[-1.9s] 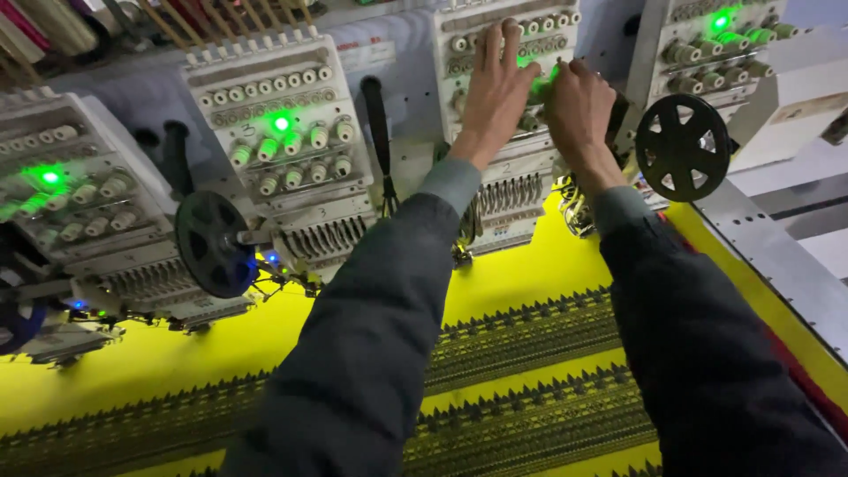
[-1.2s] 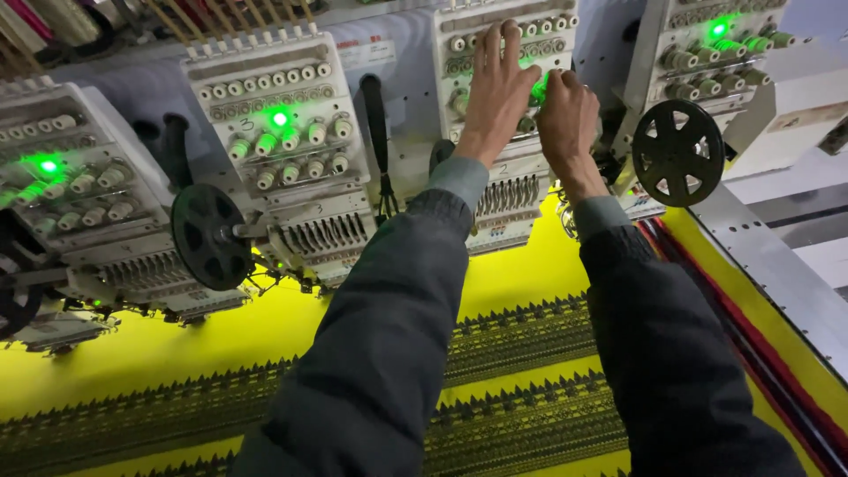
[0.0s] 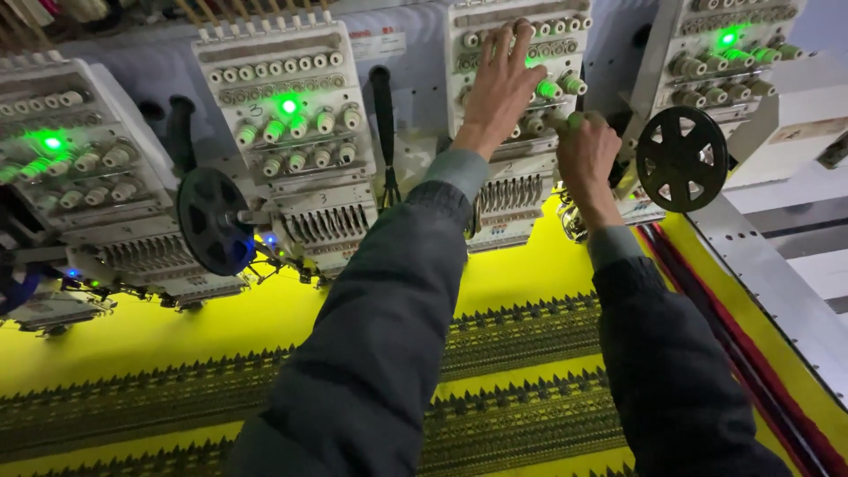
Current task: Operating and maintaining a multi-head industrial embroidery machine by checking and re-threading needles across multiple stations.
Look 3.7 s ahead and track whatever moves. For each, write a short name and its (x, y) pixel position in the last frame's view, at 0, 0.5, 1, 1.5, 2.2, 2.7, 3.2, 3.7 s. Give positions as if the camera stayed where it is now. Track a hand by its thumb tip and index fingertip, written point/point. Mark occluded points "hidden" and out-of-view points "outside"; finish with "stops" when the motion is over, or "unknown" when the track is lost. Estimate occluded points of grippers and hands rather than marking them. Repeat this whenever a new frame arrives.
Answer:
left hand: (520, 80)/(530, 74) (499, 91)/(533, 68) (505, 90)/(515, 86) (502, 87)/(513, 83) (507, 33)/(530, 7) (510, 41)/(529, 13) (511, 58)/(534, 27) (520, 53)/(537, 25)
right hand: (544, 114)/(570, 139) (552, 120)/(560, 117) (529, 123)/(546, 120) (532, 125)/(538, 110) (547, 126)/(542, 134) (546, 126)/(541, 109) (547, 131)/(544, 142) (548, 138)/(548, 158)

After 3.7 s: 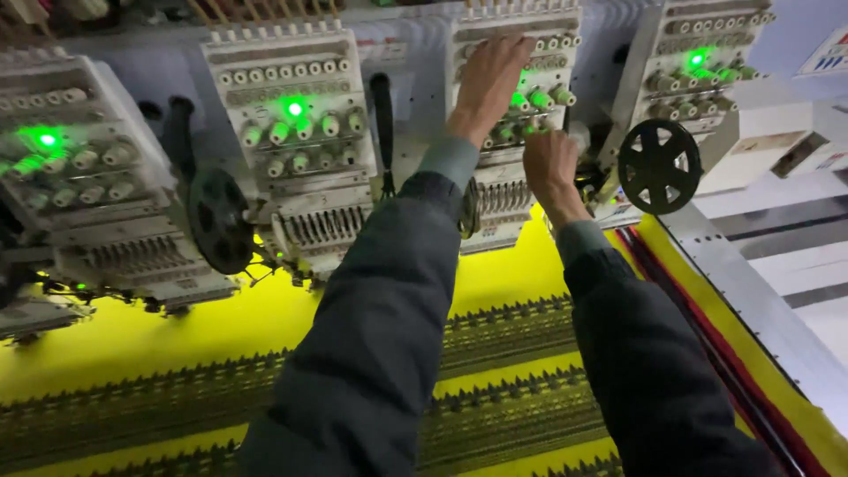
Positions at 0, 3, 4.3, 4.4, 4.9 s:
left hand: (513, 63)/(530, 38) (571, 100)/(592, 78) (582, 96)/(595, 82) (583, 99)/(594, 86) unknown
right hand: (538, 144)/(538, 163) (739, 83)/(727, 67) (705, 104)/(697, 111) (698, 102)/(694, 110) (696, 102)/(690, 111)

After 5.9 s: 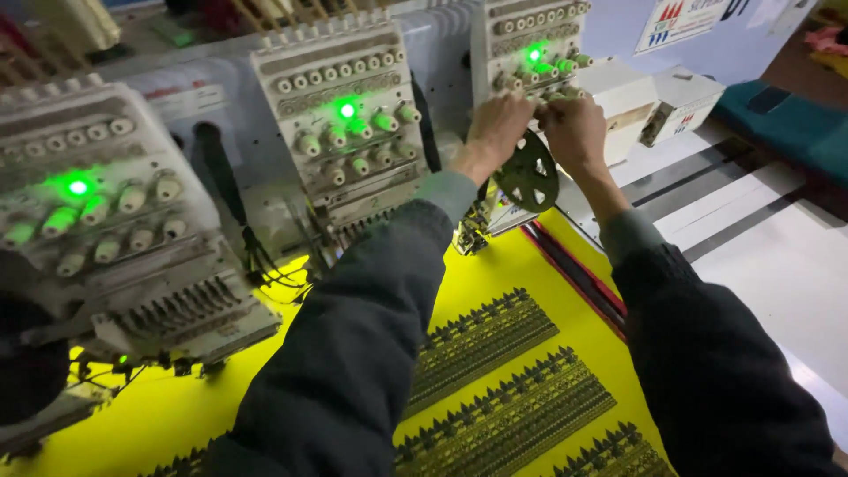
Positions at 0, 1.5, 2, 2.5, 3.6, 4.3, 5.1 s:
white ribbed tension knob: (168, 188) (168, 188) (168, 188) (168, 188) (232, 169) (253, 168) (212, 174)
left hand: (515, 117)/(522, 112) (307, 198)/(313, 197) (266, 217)/(274, 210) (166, 226)/(153, 202) (257, 178)/(264, 181) (286, 156)/(289, 161) (239, 190)/(242, 186)
right hand: (541, 107)/(540, 125) (478, 170)/(474, 145) (280, 205)/(285, 192) (311, 215)/(294, 174) (249, 170)/(257, 174) (289, 167)/(291, 172) (266, 190)/(257, 179)

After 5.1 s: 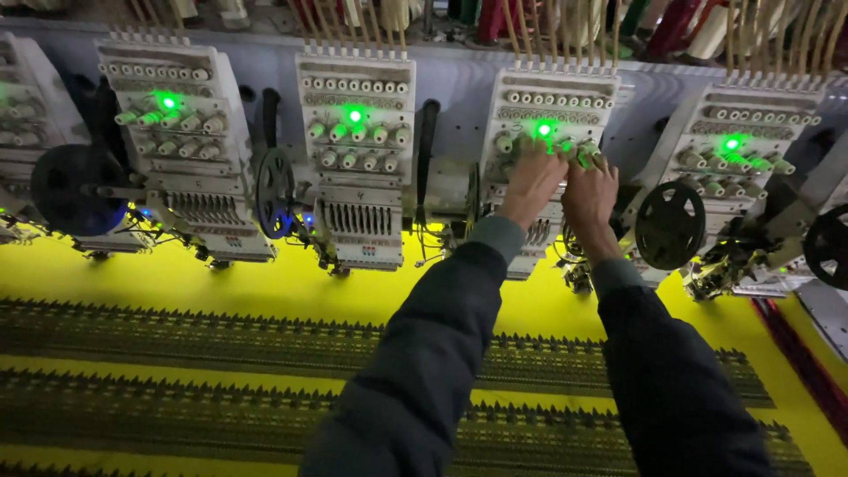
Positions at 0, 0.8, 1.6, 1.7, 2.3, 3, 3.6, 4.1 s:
left hand: (548, 166)/(553, 165) (528, 151)/(531, 159) (520, 142)/(526, 150) (522, 142)/(526, 152) (536, 151)/(535, 153) (522, 151)/(525, 157) (517, 144)/(517, 149) (531, 146)/(531, 156)
right hand: (568, 174)/(566, 164) (539, 176)/(543, 184) (533, 174)/(536, 178) (528, 177)/(535, 180) (533, 190)/(528, 195) (522, 191)/(519, 195) (513, 179)/(517, 183) (526, 188)/(526, 194)

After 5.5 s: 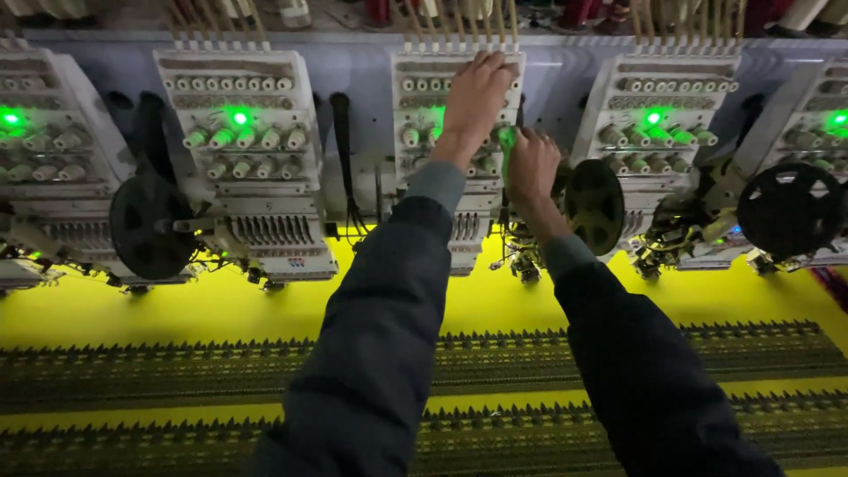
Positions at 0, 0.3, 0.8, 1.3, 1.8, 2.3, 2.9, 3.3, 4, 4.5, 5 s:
white ribbed tension knob: (506, 136) (509, 137) (510, 136) (604, 131) stops
white ribbed tension knob: (295, 138) (295, 138) (295, 138) (295, 138) (295, 138) (295, 138) (295, 138) (295, 138) (295, 138) (295, 138) (384, 133)
left hand: (506, 83)/(512, 70) (510, 87)/(518, 77) (515, 84)/(520, 69) (506, 91)/(520, 63) (493, 88)/(519, 64) (498, 84)/(512, 67) (486, 84)/(506, 64) (466, 89)/(496, 64) (481, 82)/(493, 54) (432, 88)/(448, 59) (418, 83)/(420, 67)
right hand: (519, 145)/(509, 136) (518, 145)/(509, 128) (518, 144)/(511, 127) (501, 172)/(508, 172) (497, 170)/(505, 179) (496, 149)/(495, 125) (482, 151)/(476, 130) (455, 167)/(459, 157) (451, 169)/(454, 177) (501, 171)/(501, 181) (550, 161)/(559, 169)

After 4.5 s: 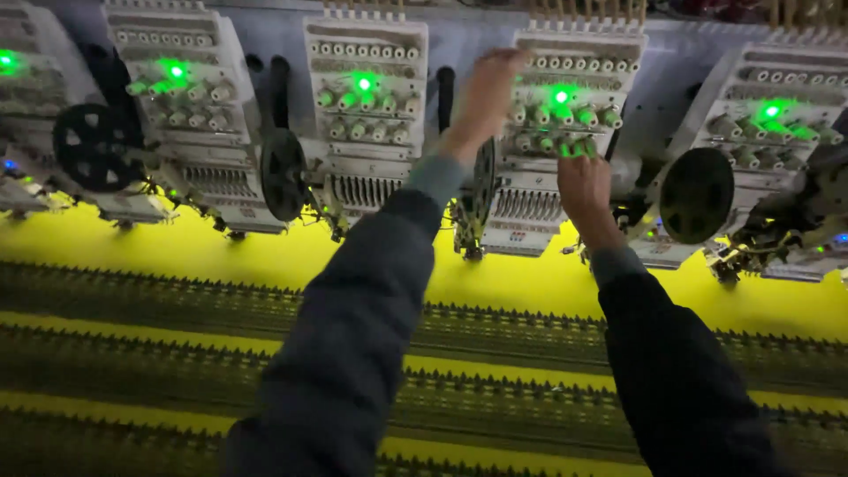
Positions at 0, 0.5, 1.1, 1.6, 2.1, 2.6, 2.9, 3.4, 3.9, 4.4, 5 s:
white ribbed tension knob: (412, 105) (477, 114) (518, 120) (508, 122) (514, 120) stops
left hand: (515, 79)/(536, 50) (500, 73)/(505, 57) (517, 73)/(523, 58) (515, 74)/(521, 56) (508, 70)/(520, 44) (500, 77)/(523, 45) (485, 100)/(507, 100) (504, 111)/(504, 115) (509, 102)/(510, 99) (518, 99)/(516, 58) (493, 110)/(501, 108)
right hand: (571, 170)/(569, 181) (628, 165)/(636, 174) (530, 138)/(521, 113) (515, 134)/(513, 115) (522, 127)/(514, 109) (499, 146)/(509, 145) (497, 147)/(504, 143) (500, 152)/(503, 140) (495, 156)/(498, 144) (492, 163)/(495, 151) (488, 175)/(489, 146)

